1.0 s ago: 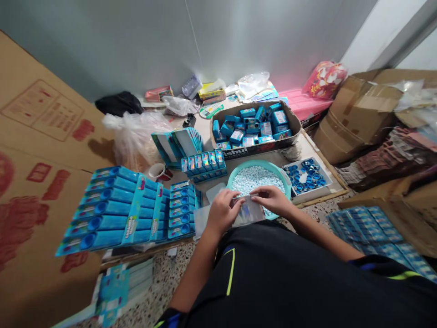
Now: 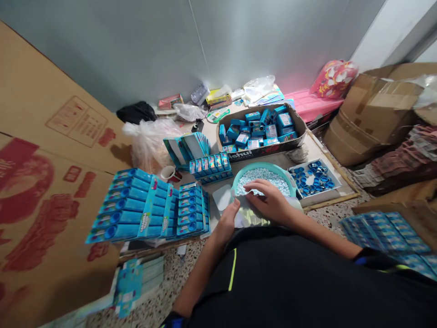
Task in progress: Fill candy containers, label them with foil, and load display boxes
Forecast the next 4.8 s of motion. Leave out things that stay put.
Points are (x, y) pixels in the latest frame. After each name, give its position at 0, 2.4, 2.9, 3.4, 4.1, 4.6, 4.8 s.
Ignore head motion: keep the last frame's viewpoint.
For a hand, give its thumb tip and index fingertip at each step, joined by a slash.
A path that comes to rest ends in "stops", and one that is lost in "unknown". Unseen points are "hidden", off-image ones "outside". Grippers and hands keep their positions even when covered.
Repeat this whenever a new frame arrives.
holographic foil label sheet: (251, 211) hidden (265, 191) (265, 191) (265, 191) (265, 191) (257, 185)
small foil label: hidden hidden (206, 226) (196, 195) (194, 195) hidden hidden
right hand: (248, 194)/(242, 189) (263, 193)/(265, 191) (202, 219)/(211, 219) (198, 192)/(207, 188) (196, 195)/(206, 192) (213, 182)/(219, 184) (258, 177)/(259, 171)

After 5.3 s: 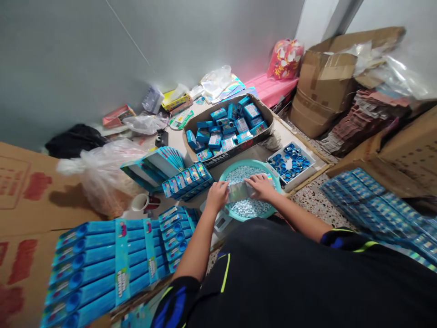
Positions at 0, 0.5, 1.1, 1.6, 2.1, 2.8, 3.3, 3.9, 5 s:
holographic foil label sheet: (240, 191) (243, 190) (251, 193) (251, 193) (251, 193) (251, 193) (251, 193) (251, 193) (240, 198)
left hand: (227, 190)/(230, 185) (237, 206)/(233, 206) (177, 233)/(175, 236) (169, 238)/(174, 237) (164, 246)/(162, 234) (174, 234)/(177, 230) (171, 235)/(174, 235) (171, 240)/(171, 239) (234, 204)/(237, 200)
right hand: (251, 196)/(243, 179) (251, 196)/(247, 180) (183, 232)/(183, 223) (183, 231)/(183, 228) (180, 223)/(182, 224) (179, 231)/(183, 226) (183, 234)/(188, 228) (206, 208)/(207, 208) (242, 193)/(237, 191)

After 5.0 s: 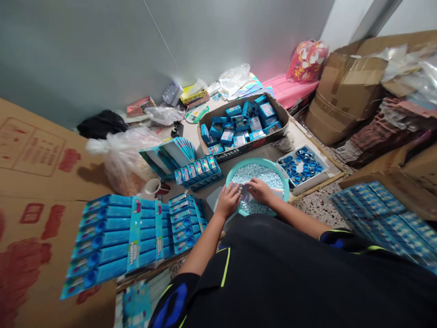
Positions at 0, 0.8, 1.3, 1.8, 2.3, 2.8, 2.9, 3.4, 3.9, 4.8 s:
small foil label: hidden (188, 226) (190, 225) (190, 227) (200, 221) (236, 180) (237, 181) hidden hidden hidden
left hand: (240, 198)/(244, 194) (185, 229)/(186, 232) (182, 227)/(184, 231) (183, 228)/(185, 231) (195, 221)/(195, 226) (231, 183)/(228, 180) (233, 184)/(231, 180) (233, 188)/(233, 186) unknown
right hand: (249, 189)/(244, 186) (188, 230)/(188, 229) (193, 225)/(197, 220) (192, 227)/(198, 220) (206, 220)/(208, 213) (240, 183)/(240, 179) (241, 183)/(240, 179) (245, 189)/(242, 186) (247, 191)/(246, 189) (246, 191)/(249, 189)

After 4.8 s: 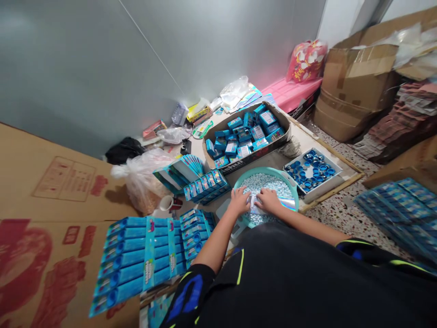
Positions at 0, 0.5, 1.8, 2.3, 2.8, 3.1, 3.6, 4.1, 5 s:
small foil label: hidden hidden (203, 262) (201, 262) (199, 250) (200, 241) (198, 243) (198, 244) (204, 243)
left hand: (250, 202)/(252, 194) (257, 212)/(256, 200) (206, 267)/(207, 263) (194, 265)/(201, 258) (190, 249)/(195, 244) (190, 241)/(192, 236) (183, 246)/(186, 242) (189, 242)/(196, 242) (198, 241)/(197, 239)
right hand: (255, 202)/(258, 199) (257, 210)/(260, 208) (201, 259)/(199, 251) unknown

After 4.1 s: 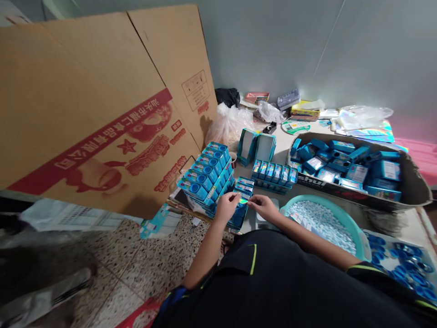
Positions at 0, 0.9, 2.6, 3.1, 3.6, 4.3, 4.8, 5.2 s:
holographic foil label sheet: hidden hidden hidden hidden (308, 229) (318, 230) (320, 234) (320, 234)
left hand: (241, 194)/(242, 198) (240, 198)/(240, 197) (245, 204)/(250, 204) (247, 204)/(250, 201) (253, 213)/(259, 210) (305, 219)/(315, 216) (307, 227)/(315, 223) (309, 228)/(317, 226)

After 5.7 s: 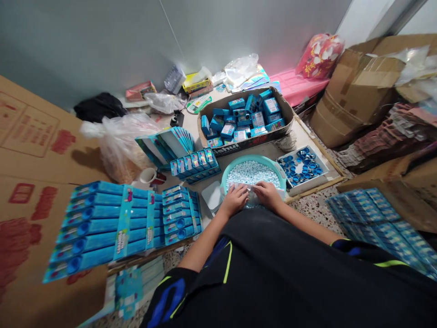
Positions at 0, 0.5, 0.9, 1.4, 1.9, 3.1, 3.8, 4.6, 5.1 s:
holographic foil label sheet: (252, 196) (252, 195) (254, 197) (250, 198) (244, 202) (240, 201) (250, 205) (251, 204) (253, 199)
small foil label: hidden hidden hidden (204, 213) (179, 223) hidden hidden hidden hidden
left hand: (246, 199)/(249, 195) (249, 197)/(250, 188) (251, 204)/(253, 198) (197, 216)/(197, 215) (174, 227)/(177, 227) (209, 243)/(214, 230) (246, 197)/(248, 187) (245, 198)/(251, 192) (250, 205)/(250, 205)
right hand: (255, 190)/(251, 188) (255, 189)/(251, 187) (258, 190)/(254, 188) (244, 193)/(240, 190) (185, 228)/(179, 222) (246, 196)/(249, 188) (256, 197)/(257, 195) (254, 194)/(254, 197) (257, 192)/(259, 197)

